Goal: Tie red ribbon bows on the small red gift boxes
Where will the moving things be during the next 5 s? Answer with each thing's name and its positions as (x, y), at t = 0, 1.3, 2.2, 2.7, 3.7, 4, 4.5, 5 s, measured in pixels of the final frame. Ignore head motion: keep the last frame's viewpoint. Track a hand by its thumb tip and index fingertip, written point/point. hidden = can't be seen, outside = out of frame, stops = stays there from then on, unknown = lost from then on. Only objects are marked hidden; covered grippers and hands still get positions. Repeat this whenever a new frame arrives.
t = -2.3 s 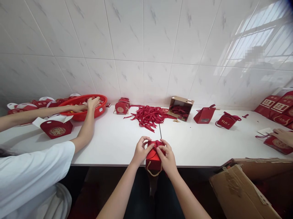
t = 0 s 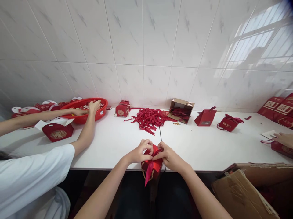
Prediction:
red satin ribbon: (152, 161) (151, 160) (153, 156) (154, 156) stops
left hand: (153, 157)/(152, 158) (153, 156)/(148, 157) (157, 151)/(153, 150) (155, 152)/(150, 152) (151, 151)/(149, 153) (152, 154)/(151, 152) (154, 152)/(154, 153) (154, 153)/(151, 153)
right hand: (162, 155)/(150, 159) (161, 156)/(150, 160) (161, 155)/(150, 159) (160, 151)/(158, 152) (161, 150)/(158, 150) (161, 150)/(159, 151) (160, 151)/(159, 152) (162, 149)/(161, 153)

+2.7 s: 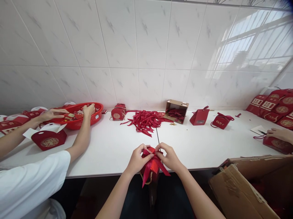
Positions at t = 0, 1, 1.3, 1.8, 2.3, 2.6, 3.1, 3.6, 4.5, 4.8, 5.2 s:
red satin ribbon: (152, 158) (152, 157) (153, 157) (154, 156) (154, 157) (153, 157) (146, 159) (144, 159) (148, 156) (151, 155) (151, 154)
left hand: (153, 154)/(149, 154) (149, 154)/(147, 155) (150, 156)/(149, 155) (152, 154)/(152, 155) (152, 155)/(149, 156) (150, 155)/(149, 157) (149, 147)/(149, 153) (147, 148)/(142, 154) (149, 154)/(147, 152) (149, 153)/(144, 152) (150, 154)/(144, 151)
right hand: (158, 152)/(156, 154) (159, 152)/(156, 152) (159, 152)/(157, 152) (158, 152)/(157, 154) (159, 151)/(159, 154) (160, 149)/(158, 146) (150, 157)/(150, 157) (150, 157)/(150, 157) (153, 167)/(158, 177) (159, 153)/(162, 157) (155, 149)/(156, 152)

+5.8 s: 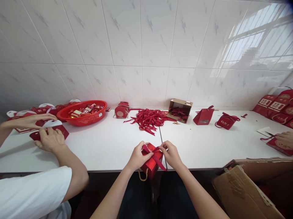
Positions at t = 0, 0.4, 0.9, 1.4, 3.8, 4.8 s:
small red gift box with gold cord: (151, 161) (152, 161) (154, 162) (209, 125) stops
red satin ribbon: (152, 153) (154, 153) (155, 155) (205, 119) stops
small red gift box with gold emblem: (50, 133) (50, 133) (50, 133) (50, 133) (121, 105) (131, 136)
left hand: (153, 153)/(148, 149) (154, 153)/(149, 151) (133, 146)/(142, 145) (145, 151)/(142, 149) (121, 116)/(110, 116) (133, 141)/(119, 135)
right hand: (161, 146)/(161, 150) (162, 145)/(163, 149) (155, 179)/(174, 154) (189, 149)/(201, 144) (156, 137)/(155, 135) (170, 171)/(166, 169)

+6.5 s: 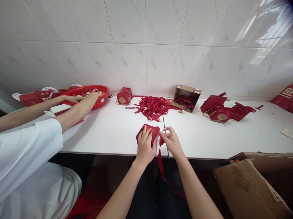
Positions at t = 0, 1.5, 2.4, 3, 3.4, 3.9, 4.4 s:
small red gift box with gold emblem: (148, 135) (151, 140) (151, 140) (152, 140) (153, 142) (154, 143) (155, 144)
red satin ribbon: (161, 162) (160, 153) (165, 149) (188, 145) (156, 140) (156, 144) (156, 144)
left hand: (156, 139)/(155, 130) (157, 146)/(156, 133) (155, 143)/(158, 126) (146, 137)/(142, 129) (143, 136)/(143, 133) (145, 137)/(145, 134) (145, 131)/(145, 136)
right hand: (160, 132)/(164, 132) (158, 134)/(164, 135) (159, 131)/(156, 130) (245, 163)/(231, 163) (158, 128)/(156, 132) (153, 134)/(155, 139) (150, 133)/(151, 137)

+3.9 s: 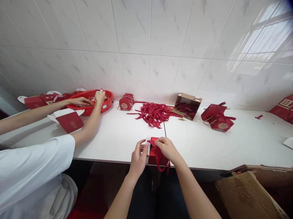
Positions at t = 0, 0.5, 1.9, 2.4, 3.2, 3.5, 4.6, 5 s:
red satin ribbon: (158, 153) (158, 153) (165, 146) (162, 143) (159, 144) (159, 144) (159, 146) (159, 147)
left hand: (147, 145)/(147, 142) (148, 139)/(148, 144) (149, 141)/(147, 146) (151, 138)/(147, 145) (151, 143)/(149, 147) (151, 143)/(149, 147) (149, 144)/(144, 151) (148, 146)/(146, 152)
right hand: (156, 142)/(157, 147) (153, 141)/(154, 146) (170, 149)/(170, 144) (172, 141)/(176, 149) (168, 142)/(172, 150) (168, 140)/(170, 148) (166, 144)/(170, 150) (170, 147)/(174, 155)

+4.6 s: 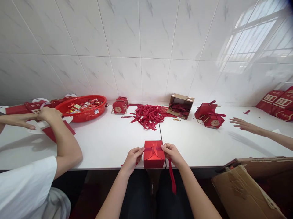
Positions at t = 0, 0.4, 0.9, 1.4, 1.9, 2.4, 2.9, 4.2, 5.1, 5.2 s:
red satin ribbon: (154, 148) (155, 149) (155, 150) (154, 150) (154, 148) (155, 147) (154, 146) (153, 146) (153, 138) (153, 137)
left hand: (144, 147)/(140, 155) (144, 149)/(142, 156) (134, 153)/(127, 160) (126, 151)/(116, 161) (120, 149)/(118, 153) (139, 154)/(140, 163) (123, 151)/(125, 148) unknown
right hand: (162, 146)/(166, 152) (166, 149)/(170, 156) (176, 153)/(177, 157) (189, 153)/(188, 155) (193, 152)/(194, 149) (170, 154)/(165, 154) (183, 148)/(184, 146) (170, 114)/(170, 113) (157, 126)/(153, 129) (159, 128)/(154, 130)

